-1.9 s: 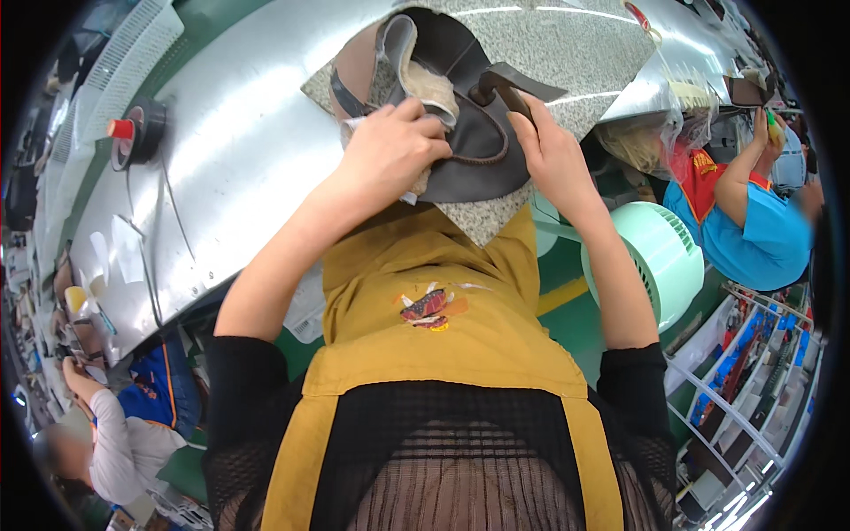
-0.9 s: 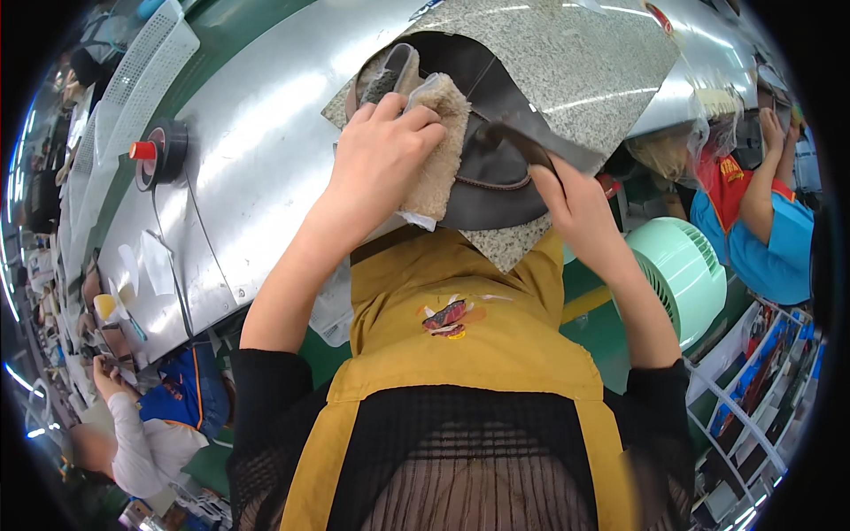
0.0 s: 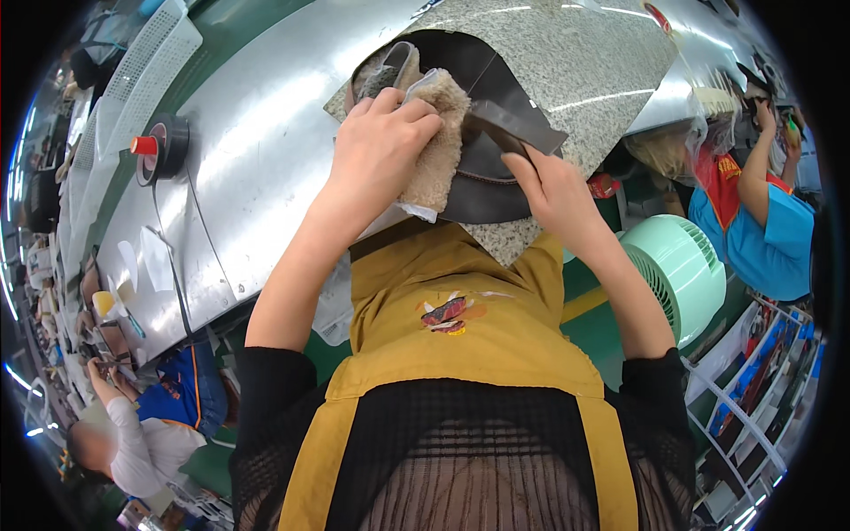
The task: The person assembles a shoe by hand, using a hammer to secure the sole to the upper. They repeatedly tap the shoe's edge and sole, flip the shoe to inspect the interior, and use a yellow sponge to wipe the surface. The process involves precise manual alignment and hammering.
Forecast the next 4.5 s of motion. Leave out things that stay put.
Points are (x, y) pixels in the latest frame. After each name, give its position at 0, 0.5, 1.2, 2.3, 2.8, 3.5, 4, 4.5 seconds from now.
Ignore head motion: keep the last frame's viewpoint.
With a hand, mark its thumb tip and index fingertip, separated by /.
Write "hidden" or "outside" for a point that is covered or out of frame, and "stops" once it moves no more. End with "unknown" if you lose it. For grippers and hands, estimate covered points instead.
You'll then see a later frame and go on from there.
cobbler's hammer: (515, 134) (551, 155) (562, 179) (549, 137) (562, 162) (532, 179) (528, 142) (533, 177)
left hand: (415, 134)/(432, 124) (416, 135)/(436, 125) (418, 140)/(435, 133) (428, 145)/(441, 133) (423, 147)/(439, 135) (422, 147)/(438, 136) (422, 143)/(437, 132) (421, 137)/(436, 129)
right hand: (510, 161)/(512, 146) (546, 180)/(541, 164) (559, 207)/(553, 185) (550, 173)/(545, 155) (566, 196)/(559, 169) (529, 206)/(528, 174) (530, 168)/(541, 167) (535, 198)/(541, 185)

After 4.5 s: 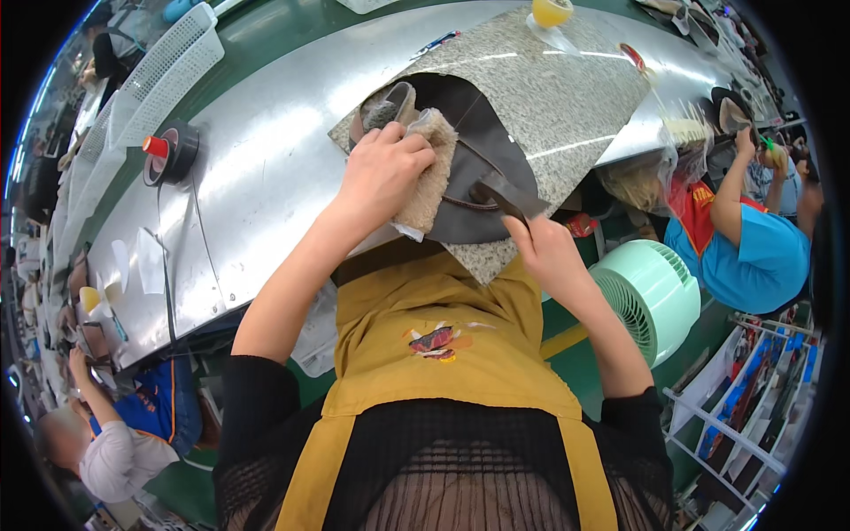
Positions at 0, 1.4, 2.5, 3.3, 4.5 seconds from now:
dark leather shoe upper with fleece lining: (449, 157) (448, 178) (417, 156) (407, 166) (413, 188)
cobbler's hammer: (509, 200) (555, 105) (551, 102) (562, 112) (562, 112)
left hand: (411, 165)/(425, 159) (406, 107)/(414, 101) (368, 172)/(371, 138) (351, 143)/(343, 120) (394, 142)/(401, 127)
right hand: (511, 221)/(517, 211) (552, 130)/(560, 105) (557, 130)/(561, 104) (517, 199)/(512, 181) (488, 112)/(468, 110)

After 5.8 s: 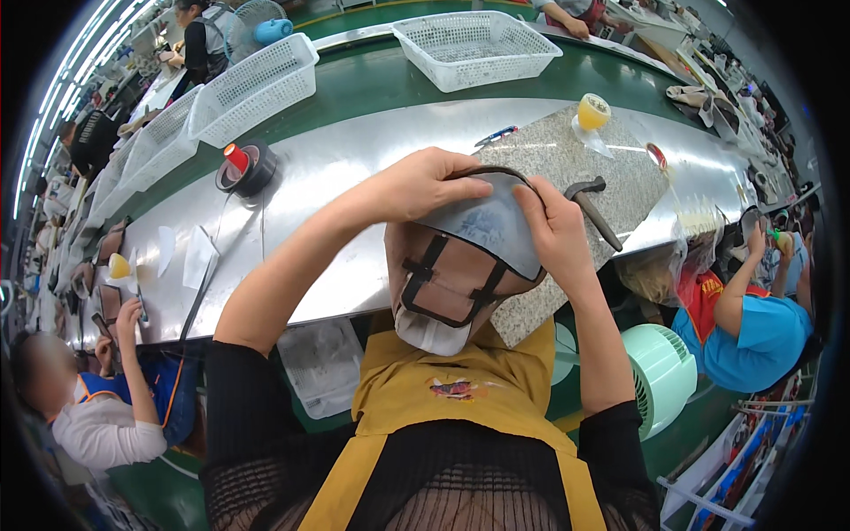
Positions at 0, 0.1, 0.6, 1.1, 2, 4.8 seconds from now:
dark leather shoe upper with fleece lining: (462, 255) (459, 254) (463, 257) (466, 255) (463, 264) (477, 280)
left hand: (489, 189)/(480, 193) (487, 191)/(484, 193) (492, 187)/(487, 187) (470, 210)/(484, 184) (473, 246)/(469, 226) (441, 324)/(449, 297)
right hand: (517, 191)/(516, 192) (516, 189)/(515, 191) (518, 184)/(511, 183) (514, 182)/(507, 177) (505, 198)/(496, 183) unknown

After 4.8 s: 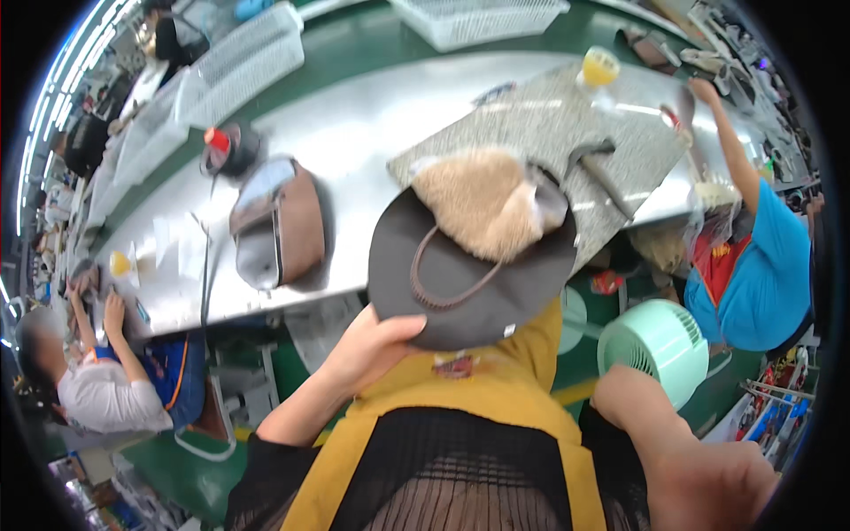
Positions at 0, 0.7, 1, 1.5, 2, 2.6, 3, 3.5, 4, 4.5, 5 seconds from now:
dark leather shoe upper with fleece lining: (471, 250) outside outside stops
cobbler's hammer: (598, 173) (598, 173) (599, 168) (599, 156) (616, 159) (622, 157) stops
brown shoe upper with pale blue toe: (279, 223) (279, 223) (279, 223) (279, 223) (298, 199) (517, 191) (519, 199) (508, 203) (508, 203) (508, 203) (501, 205)
yellow glue bottle: (599, 68) (599, 68) (599, 68) (599, 68) (599, 68) (599, 68) (599, 68) (591, 69) (660, 80) (662, 180) (573, 227)
left hand: (425, 306)/(437, 273) outside (367, 113)/(372, 95) (276, 261)/(266, 266) (291, 212)/(286, 194) (445, 184)/(478, 168) (532, 201)/(546, 188) (581, 121)/(589, 108) (579, 122)/(590, 110) (570, 131)/(577, 121) (512, 193)/(522, 179)

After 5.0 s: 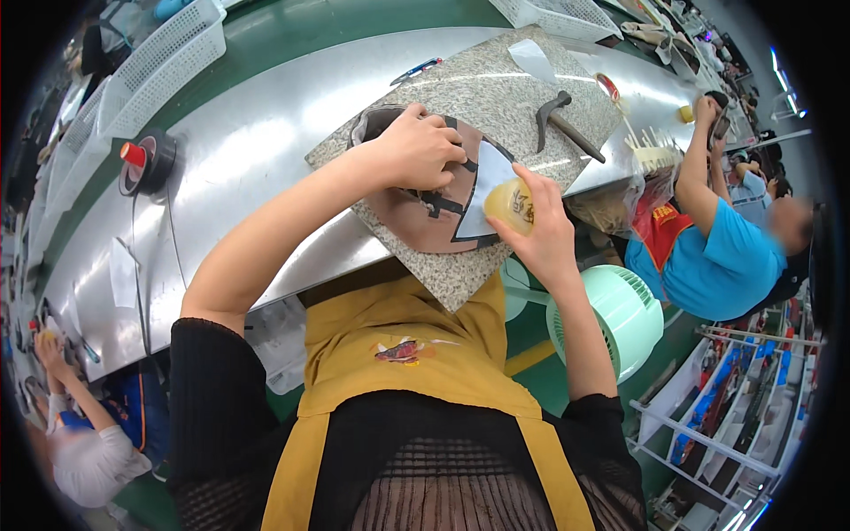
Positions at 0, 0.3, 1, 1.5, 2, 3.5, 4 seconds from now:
yellow glue bottle: (511, 206) (501, 135) (541, 210) (502, 149) (475, 220) (527, 186) (516, 173)
right hand: (493, 219)/(520, 166) (484, 145)/(506, 102) (528, 217)/(538, 161) (484, 160)/(501, 112) (462, 238)/(470, 176) (512, 201)/(524, 148) (501, 187)/(517, 134)

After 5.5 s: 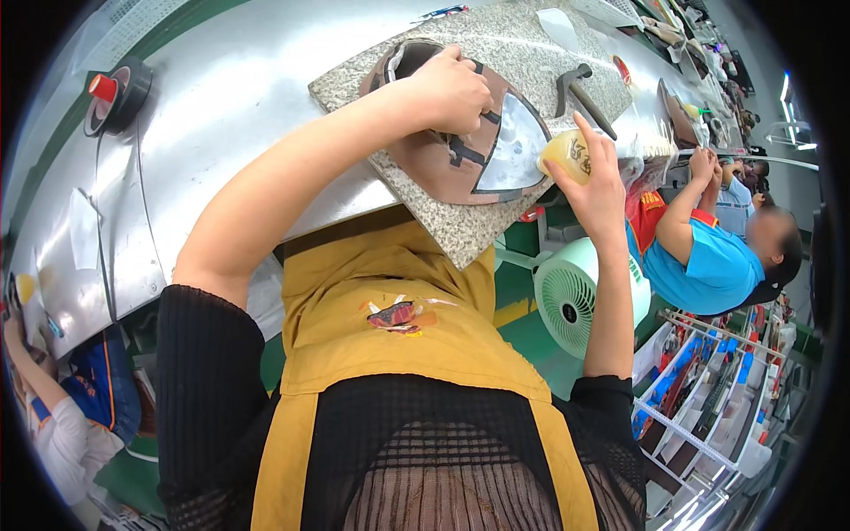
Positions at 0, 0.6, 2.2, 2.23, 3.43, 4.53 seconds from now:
yellow glue bottle: (567, 157) (517, 73) (586, 21) (586, 21) (558, 21) (549, 12)
left hand: (463, 116)/(467, 111) (465, 119)/(466, 112) (413, 128)/(421, 100) (403, 129)/(411, 102) (504, 44)/(522, 36) (376, 12)/outside
right hand: (550, 163)/(577, 115) (501, 75)/(537, 37) (558, 153)/(557, 140) (559, 151)/(559, 137) (548, 41)/(550, 7) (537, 25)/outside

